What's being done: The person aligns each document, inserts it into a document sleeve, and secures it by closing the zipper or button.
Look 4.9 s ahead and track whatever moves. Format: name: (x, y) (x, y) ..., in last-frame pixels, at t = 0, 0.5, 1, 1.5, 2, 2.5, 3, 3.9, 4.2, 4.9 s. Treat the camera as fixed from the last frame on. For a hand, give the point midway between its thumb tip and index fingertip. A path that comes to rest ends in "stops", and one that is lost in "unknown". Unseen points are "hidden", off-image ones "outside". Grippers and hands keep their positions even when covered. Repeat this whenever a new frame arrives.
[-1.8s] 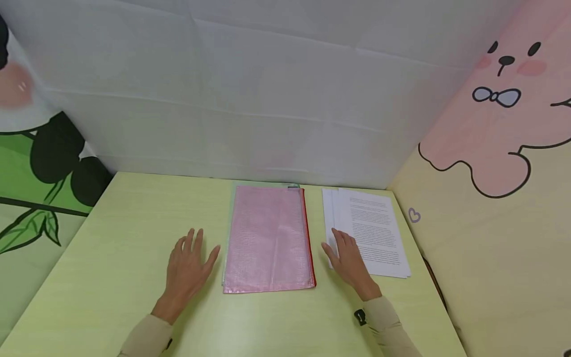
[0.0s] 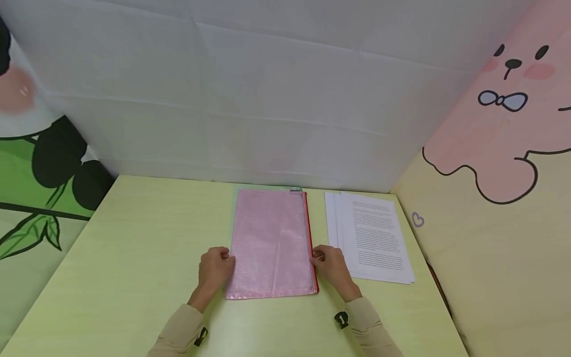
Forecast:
pink mesh document sleeve with red zipper: (271, 242) (272, 243) (272, 245) (271, 250) (271, 258) (271, 269) (269, 279) stops
left hand: (223, 254) (223, 257) (224, 258) (224, 264) (223, 272) (221, 283) (218, 292) (218, 287) (222, 283) (235, 274)
right hand: (303, 255) (305, 254) (305, 256) (307, 262) (308, 271) (307, 282) (307, 293) (309, 281) (308, 269) (305, 249)

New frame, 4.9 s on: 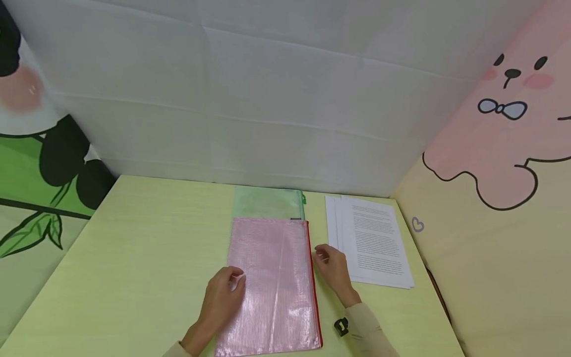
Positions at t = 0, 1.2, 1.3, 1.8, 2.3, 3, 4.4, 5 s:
pink mesh document sleeve with red zipper: (270, 283) (270, 283) (270, 283) (270, 282) (270, 284) (269, 286) (268, 292) (268, 295)
left hand: (237, 275) (254, 266) (255, 266) (257, 263) (259, 252) (264, 230) (275, 228) (277, 230)
right hand: (306, 252) (301, 236) (300, 237) (300, 237) (297, 236) (294, 239) (288, 241) (284, 232)

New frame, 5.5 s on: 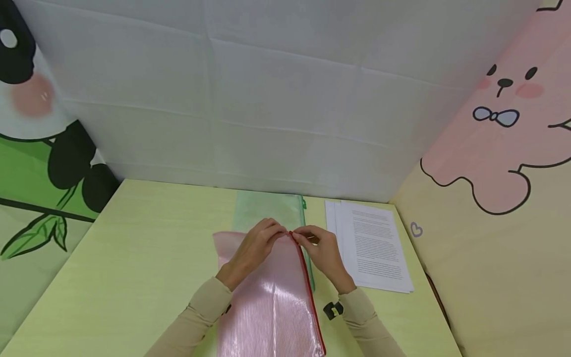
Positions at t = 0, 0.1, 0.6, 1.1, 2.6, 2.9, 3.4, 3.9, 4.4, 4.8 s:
pink mesh document sleeve with red zipper: (267, 297) (267, 297) (266, 299) (265, 299) (266, 296) (267, 294) (268, 290) (267, 284) stops
left hand: (277, 234) (277, 234) (278, 235) (278, 235) (273, 232) (272, 230) (269, 228) (261, 223) (256, 221) (253, 220)
right hand: (286, 235) (287, 234) (288, 236) (289, 238) (292, 246) (295, 249) (299, 257) (305, 264) (311, 271) (314, 276)

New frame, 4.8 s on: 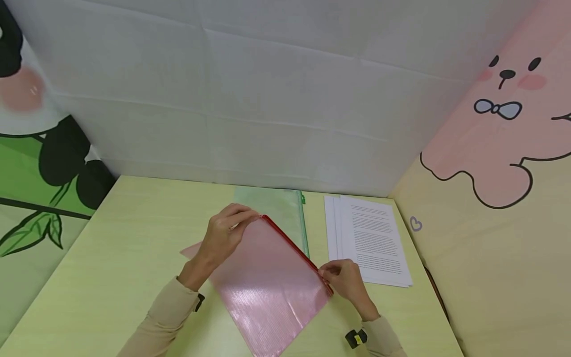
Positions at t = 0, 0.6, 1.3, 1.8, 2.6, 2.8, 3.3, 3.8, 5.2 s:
left hand: (250, 217) (242, 214) (241, 215) (245, 219) (250, 221) (249, 218) (242, 215) (219, 224) (218, 249)
right hand: (313, 272) (321, 281) (324, 285) (319, 277) (291, 254) (290, 254) (293, 255) (299, 253) (300, 260)

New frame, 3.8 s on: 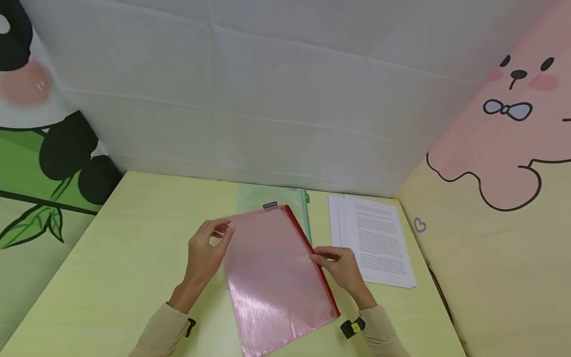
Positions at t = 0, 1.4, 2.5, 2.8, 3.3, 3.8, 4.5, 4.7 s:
left hand: (225, 226) (223, 250) (222, 246) (221, 246) (228, 240) (248, 237) (275, 234) (282, 234)
right hand: (304, 255) (306, 262) (300, 264) (300, 264) (306, 257) (316, 247) (337, 242) (343, 241)

